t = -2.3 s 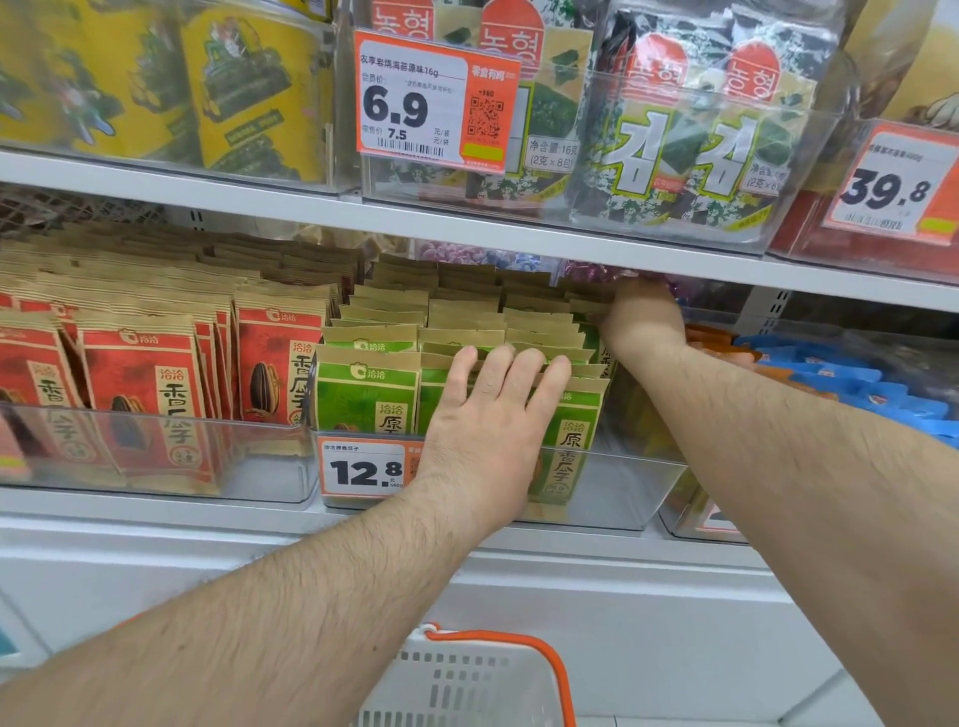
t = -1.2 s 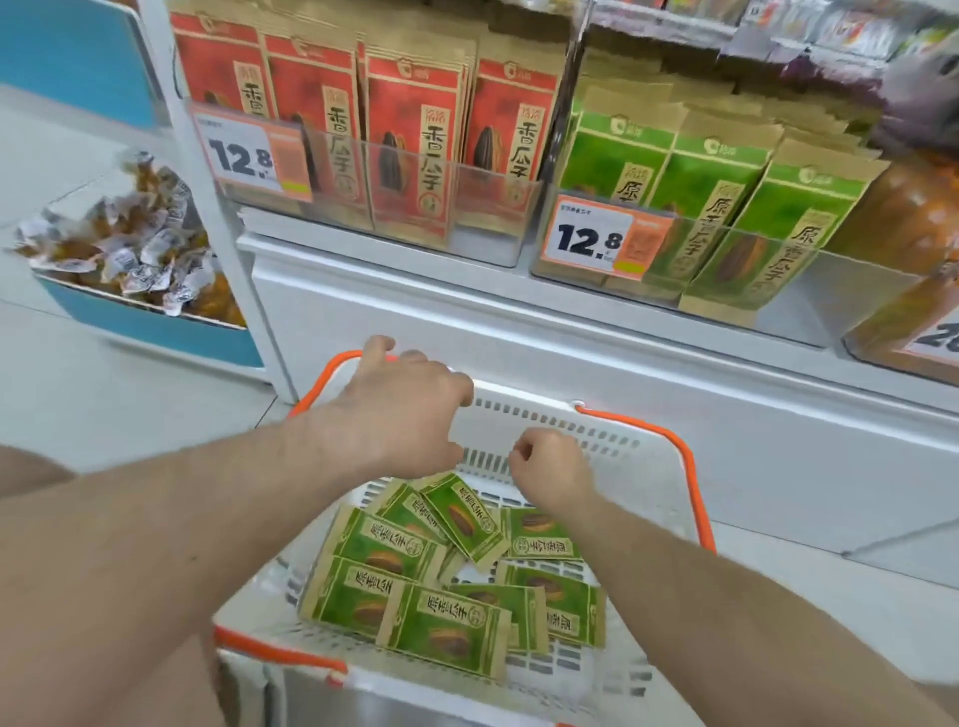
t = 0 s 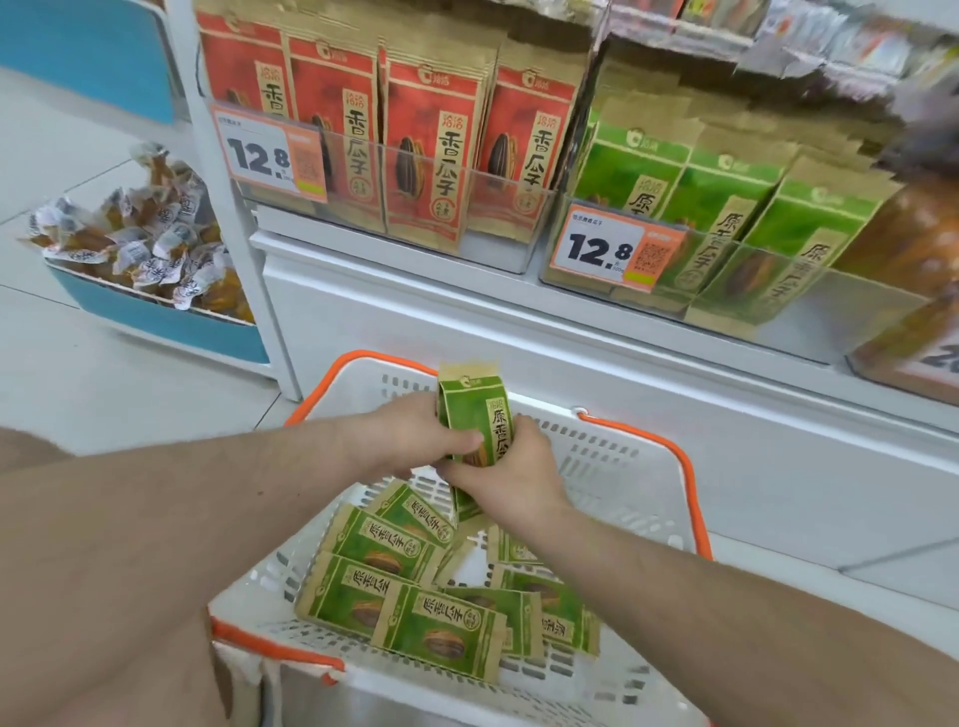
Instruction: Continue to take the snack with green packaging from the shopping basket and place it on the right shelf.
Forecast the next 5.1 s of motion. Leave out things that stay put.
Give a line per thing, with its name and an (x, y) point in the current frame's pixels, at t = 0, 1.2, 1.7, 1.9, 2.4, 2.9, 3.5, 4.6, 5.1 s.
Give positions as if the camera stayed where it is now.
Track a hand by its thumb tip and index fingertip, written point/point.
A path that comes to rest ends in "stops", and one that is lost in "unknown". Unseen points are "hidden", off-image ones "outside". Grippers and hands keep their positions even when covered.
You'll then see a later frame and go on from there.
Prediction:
green sunflower seed packet: (477, 427) outside outside (886, 188) (836, 195) (840, 197) (935, 158) hidden hidden
green sunflower seed packet: (441, 631) hidden hidden hidden hidden hidden hidden (440, 632) (462, 476)
left hand: (486, 437)/(479, 432) (850, 268)/(890, 202) (773, 267)/(853, 123) (774, 267)/(854, 125) (769, 264)/(856, 123) (766, 261)/(853, 121) (792, 261)/(873, 120) (446, 449)/(440, 432) (451, 439)/(433, 370)
right hand: (438, 465)/(483, 434) outside outside (900, 171)/(916, 143) (879, 156)/(856, 140) (867, 167)/(874, 115) outside (432, 633)/(441, 603) (474, 481)/(471, 477)

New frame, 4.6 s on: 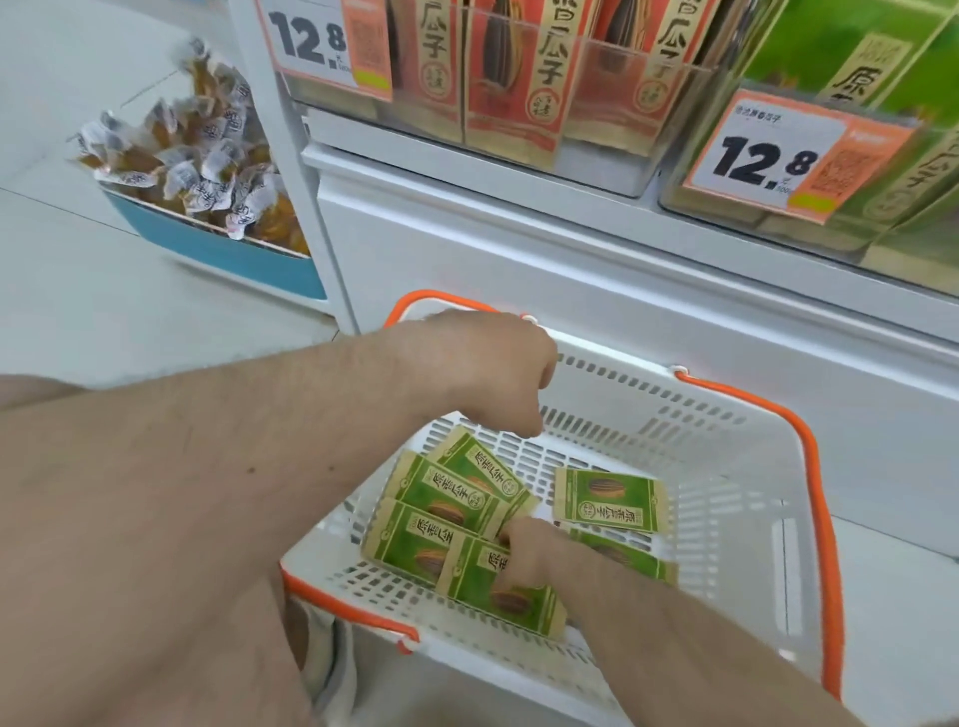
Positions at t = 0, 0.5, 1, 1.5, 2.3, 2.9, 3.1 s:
green sunflower seed packet: (502, 585) (543, 443) (674, 365) outside outside outside outside
left hand: (532, 415)/(522, 393) (537, 404)/(513, 318) (662, 406)/(667, 364) outside outside outside outside
right hand: (496, 588)/(504, 557) (552, 445)/(547, 440) (691, 378)/(686, 360) outside outside outside outside

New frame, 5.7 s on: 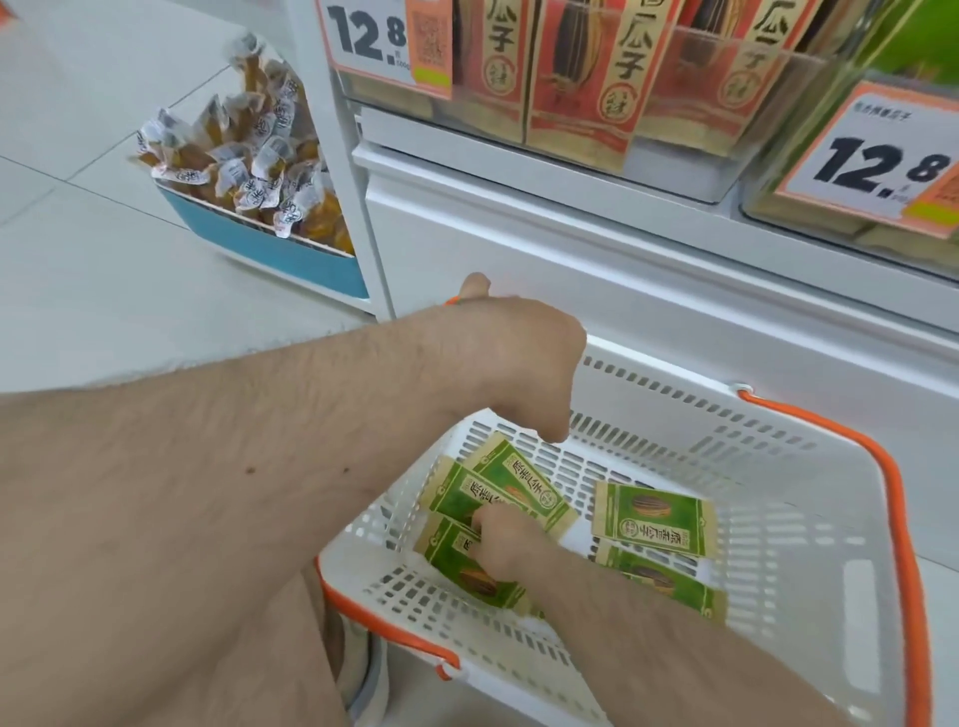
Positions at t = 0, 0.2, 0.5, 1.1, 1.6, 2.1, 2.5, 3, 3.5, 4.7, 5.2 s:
green sunflower seed packet: (468, 562) (494, 492) (606, 409) (899, 402) outside outside outside outside outside hidden hidden
right hand: (474, 540)/(476, 542) (507, 475)/(524, 487) (629, 402)/(613, 404) outside unknown

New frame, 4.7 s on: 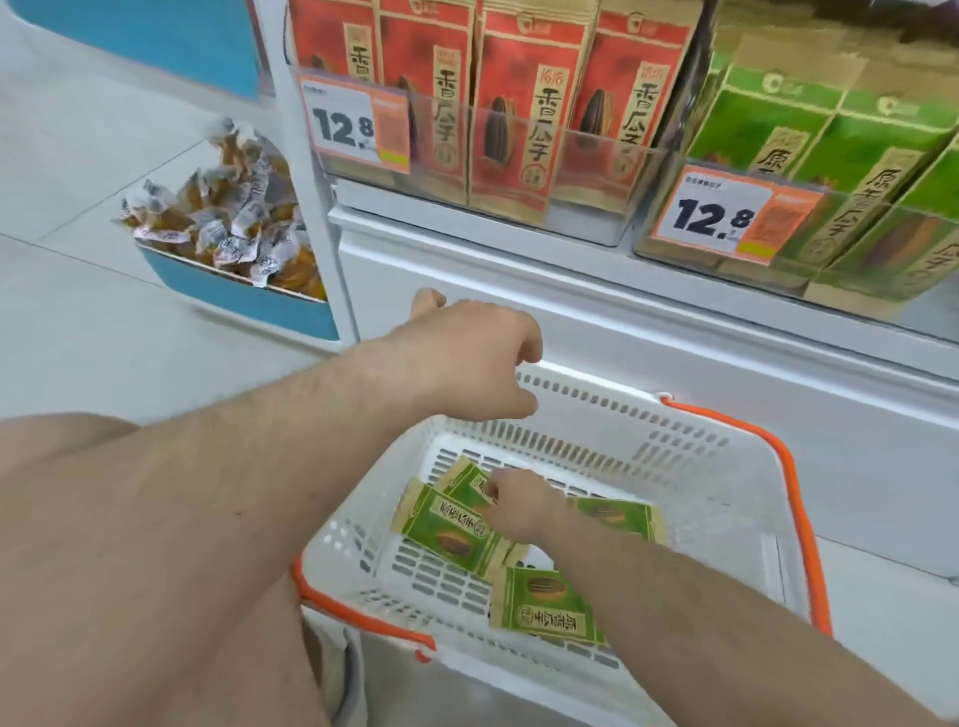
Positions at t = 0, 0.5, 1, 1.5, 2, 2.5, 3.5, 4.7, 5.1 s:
green sunflower seed packet: (450, 529) (429, 528) (457, 494) (591, 379) (845, 369) outside outside outside hidden
right hand: (494, 505)/(493, 501) (435, 541)/(449, 489) (462, 464)/(470, 477) (614, 360)/(597, 361) (897, 308)/(893, 280) outside outside (736, 297)/(718, 294) (531, 455)/(527, 459)

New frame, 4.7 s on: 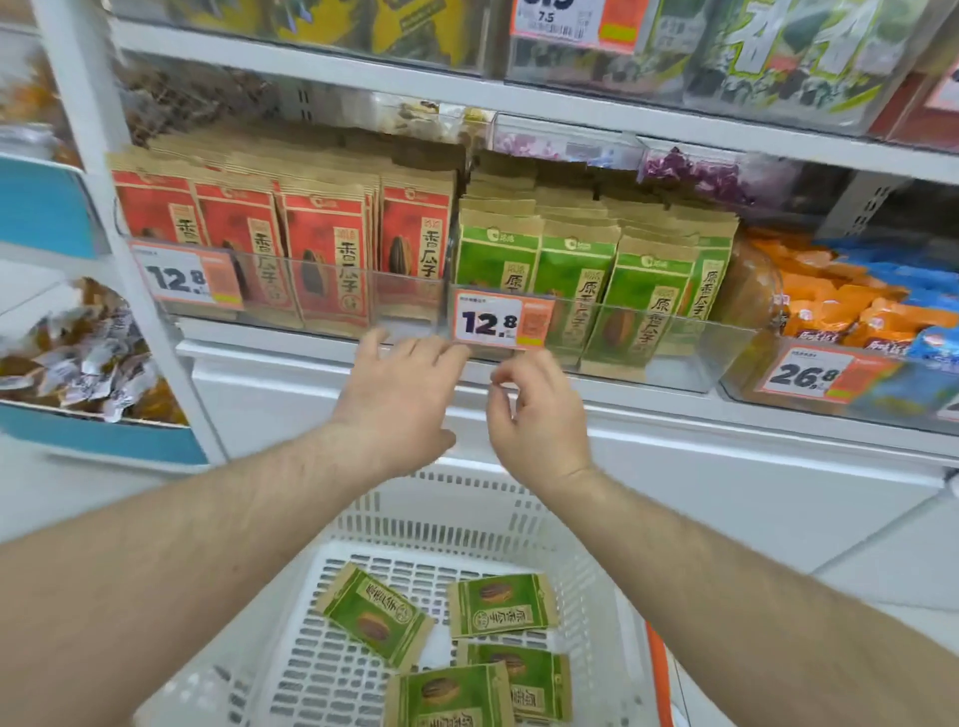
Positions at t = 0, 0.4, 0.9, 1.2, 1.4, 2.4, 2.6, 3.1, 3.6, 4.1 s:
green sunflower seed packet: (375, 615) (375, 615) (350, 602) (354, 593) (349, 537) (508, 460) (585, 449) (840, 230) (732, 262) (700, 283)
left hand: (460, 428)/(467, 343) (354, 501)/(359, 448) unknown
right hand: (500, 384)/(493, 382) (398, 548)/(396, 552) (346, 646)/(383, 584) (353, 629)/(386, 579) (329, 574)/(367, 536) (528, 409)/(533, 344) (593, 408)/(590, 395) (859, 203)/(860, 195) (735, 228)/(740, 222) (694, 248)/(713, 232)

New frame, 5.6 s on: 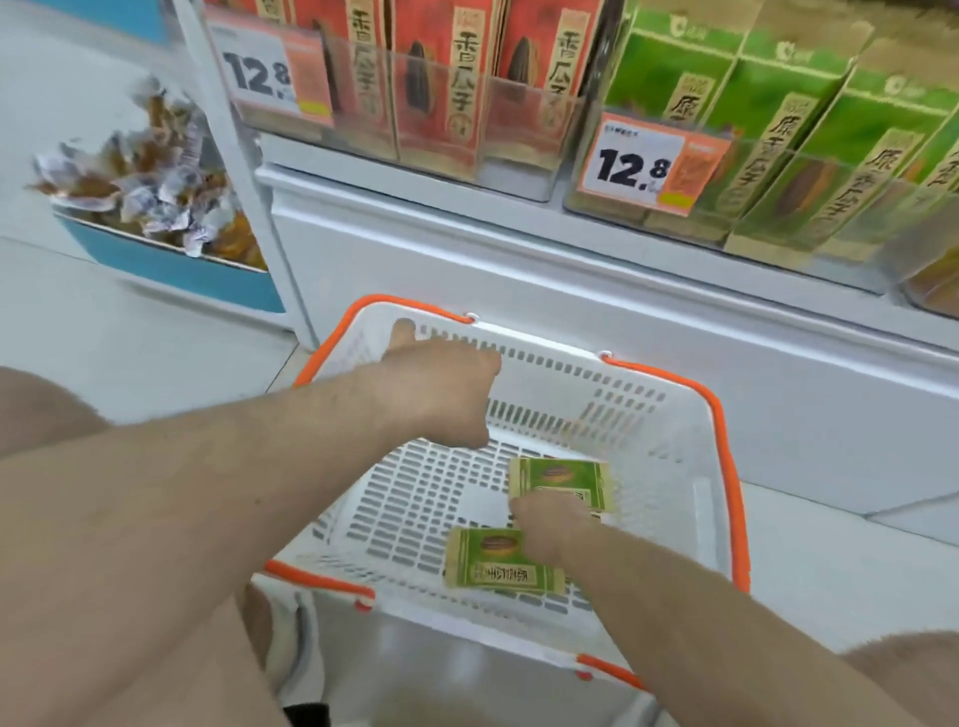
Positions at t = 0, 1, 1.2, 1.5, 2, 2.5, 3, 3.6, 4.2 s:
green sunflower seed packet: (503, 559) (477, 465) (506, 452) (589, 363) (839, 316) outside (926, 167) (917, 180) (927, 167)
left hand: (480, 421)/(487, 375) (508, 440)/(483, 416) (539, 432)/(531, 428) (588, 373)/(584, 363) (811, 347)/(824, 310) (827, 231)/(886, 120) (722, 279)/(818, 170) (710, 274)/(816, 171) (713, 273)/(813, 174)
right hand: (535, 534)/(528, 522) (531, 466)/(505, 413) (570, 464)/(533, 384) (672, 355)/(687, 240) (890, 261)/(916, 248) outside (929, 133)/(958, 101) (951, 141)/outside outside

